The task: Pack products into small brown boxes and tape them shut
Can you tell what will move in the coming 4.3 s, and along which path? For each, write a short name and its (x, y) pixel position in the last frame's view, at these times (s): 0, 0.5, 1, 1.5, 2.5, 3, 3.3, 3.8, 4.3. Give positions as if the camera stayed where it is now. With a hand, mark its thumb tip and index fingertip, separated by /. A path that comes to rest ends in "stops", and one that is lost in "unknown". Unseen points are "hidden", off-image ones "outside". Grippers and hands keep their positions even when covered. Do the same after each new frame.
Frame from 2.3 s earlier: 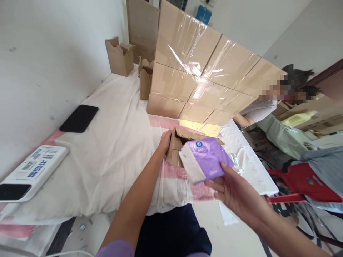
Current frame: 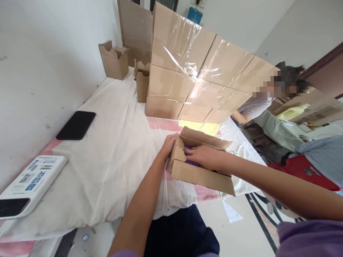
purple tissue pack: (192, 157) (193, 164) (204, 164) (207, 165) (202, 169) (202, 167) (202, 166) stops
small brown box with tape-marked flaps: (200, 163) (201, 169) (198, 167) (187, 163) (189, 166) (192, 162) (194, 164) (199, 169) (192, 168)
right hand: (193, 163)/(182, 165) (195, 166)/(190, 165) (188, 157)/(186, 162) (181, 159)/(183, 160) (183, 159)/(182, 157) (178, 156)/(179, 157) (178, 162)/(180, 162) (241, 172)/(226, 168) (219, 182)/(213, 165)

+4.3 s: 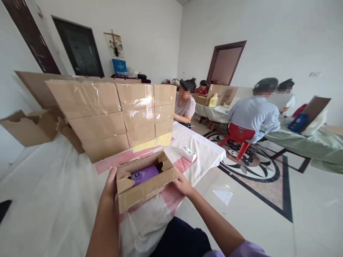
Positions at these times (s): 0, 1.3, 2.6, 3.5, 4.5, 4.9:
small brown box with tape-marked flaps: (146, 182) (144, 180) (143, 169) (145, 173) (139, 176) (139, 176)
left hand: (120, 164)/(128, 167) (122, 167)/(124, 168) (122, 165)/(125, 166) (114, 163)/(124, 164) (161, 174)/(166, 184) (187, 152)/(188, 144)
right hand: (170, 178)/(165, 168) (167, 181)/(166, 169) (165, 174)/(166, 163) (170, 171)/(172, 159) (193, 159)/(195, 150) (195, 157)/(196, 151)

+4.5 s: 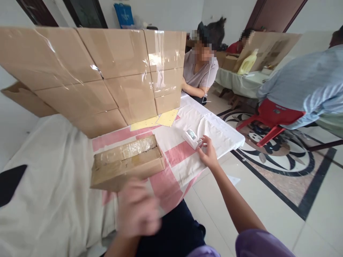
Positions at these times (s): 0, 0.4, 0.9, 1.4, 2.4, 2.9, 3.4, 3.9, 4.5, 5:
left hand: (145, 170)/(150, 181) (191, 137)/(194, 128) (189, 134)/(192, 130) (189, 134)/(192, 130) (198, 144)/(190, 128) (197, 147)/(189, 128) (198, 147)/(189, 128) (197, 147)/(188, 130) (196, 148)/(188, 133) (197, 147)/(189, 133)
right hand: (197, 148)/(202, 137) (199, 146)/(203, 138) (195, 150)/(203, 135) (194, 150)/(198, 135) (194, 138)/(196, 140) (198, 143)/(200, 146) (197, 144)/(200, 148) (198, 147)/(202, 151) (204, 146)/(204, 147) (204, 144)/(203, 141)

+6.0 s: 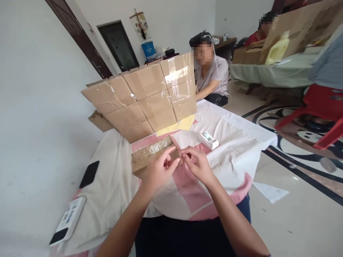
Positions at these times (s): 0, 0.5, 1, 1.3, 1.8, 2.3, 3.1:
small brown box with tape-marked flaps: (150, 157) (150, 157) (159, 160) (160, 159) (160, 160) stops
strip of clear tape: (180, 156) (161, 167) (169, 143) stops
left hand: (177, 160)/(176, 149) (160, 168)/(161, 169) (165, 144)/(165, 148) (171, 142)/(169, 148) (168, 140)/(168, 142) (174, 146)/(172, 149) (172, 143)/(170, 146)
right hand: (183, 155)/(177, 155) (165, 167)/(154, 147) (179, 139)/(171, 133) (182, 141)/(174, 135) (178, 144)/(173, 136) stops

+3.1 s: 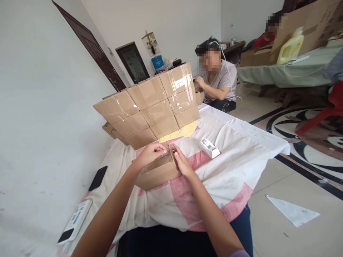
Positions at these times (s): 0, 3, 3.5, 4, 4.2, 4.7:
small brown box with tape-marked flaps: (157, 170) (212, 113) stops
right hand: (175, 152)/(173, 144) (208, 122)/(222, 109) (178, 123)/(182, 109) (139, 146)/(135, 136) (130, 152)/(126, 144) (121, 143)/(128, 134)

